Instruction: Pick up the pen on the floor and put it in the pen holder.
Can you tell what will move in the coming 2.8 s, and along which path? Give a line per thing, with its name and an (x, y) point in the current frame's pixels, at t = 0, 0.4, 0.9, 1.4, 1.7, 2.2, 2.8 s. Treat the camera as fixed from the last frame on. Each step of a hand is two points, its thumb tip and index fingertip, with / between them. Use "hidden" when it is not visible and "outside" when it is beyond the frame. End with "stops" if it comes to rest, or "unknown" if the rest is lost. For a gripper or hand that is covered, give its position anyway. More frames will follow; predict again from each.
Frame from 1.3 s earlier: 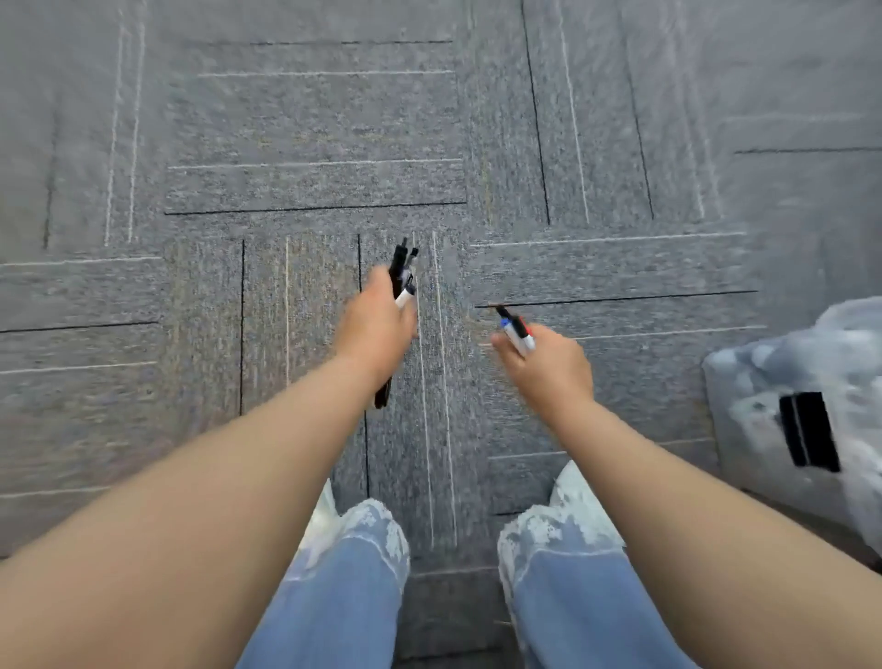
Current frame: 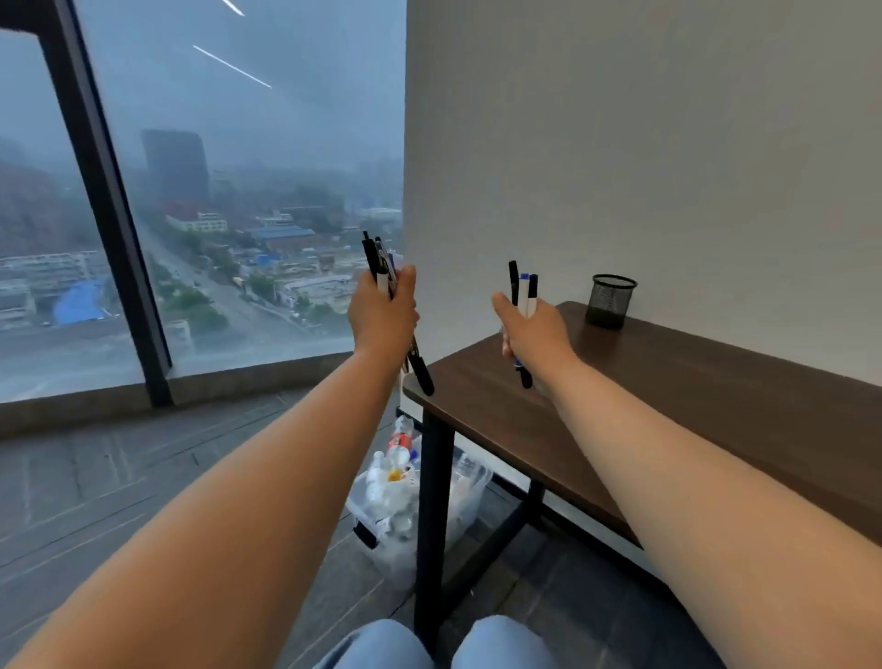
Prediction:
bunch of mostly black pens: (395, 312) (507, 295) (550, 272) (574, 246) (580, 254) (604, 234) (610, 298)
bunch of white, blue and black markers: (522, 323) (592, 316) (635, 256) (645, 235) (631, 282) (611, 308) (611, 308)
left hand: (408, 264)/(407, 278) (517, 257)/(515, 267) (560, 241)/(560, 250) (582, 220)/(582, 225) (586, 228)/(586, 234) (610, 209)/(610, 213) (601, 268)/(614, 279)
right hand: (495, 292)/(507, 320) (573, 295)/(579, 312) (626, 248)/(623, 263) (642, 228)/(632, 236) (619, 267)/(624, 278) (631, 286)/(622, 299) (634, 285)/(620, 303)

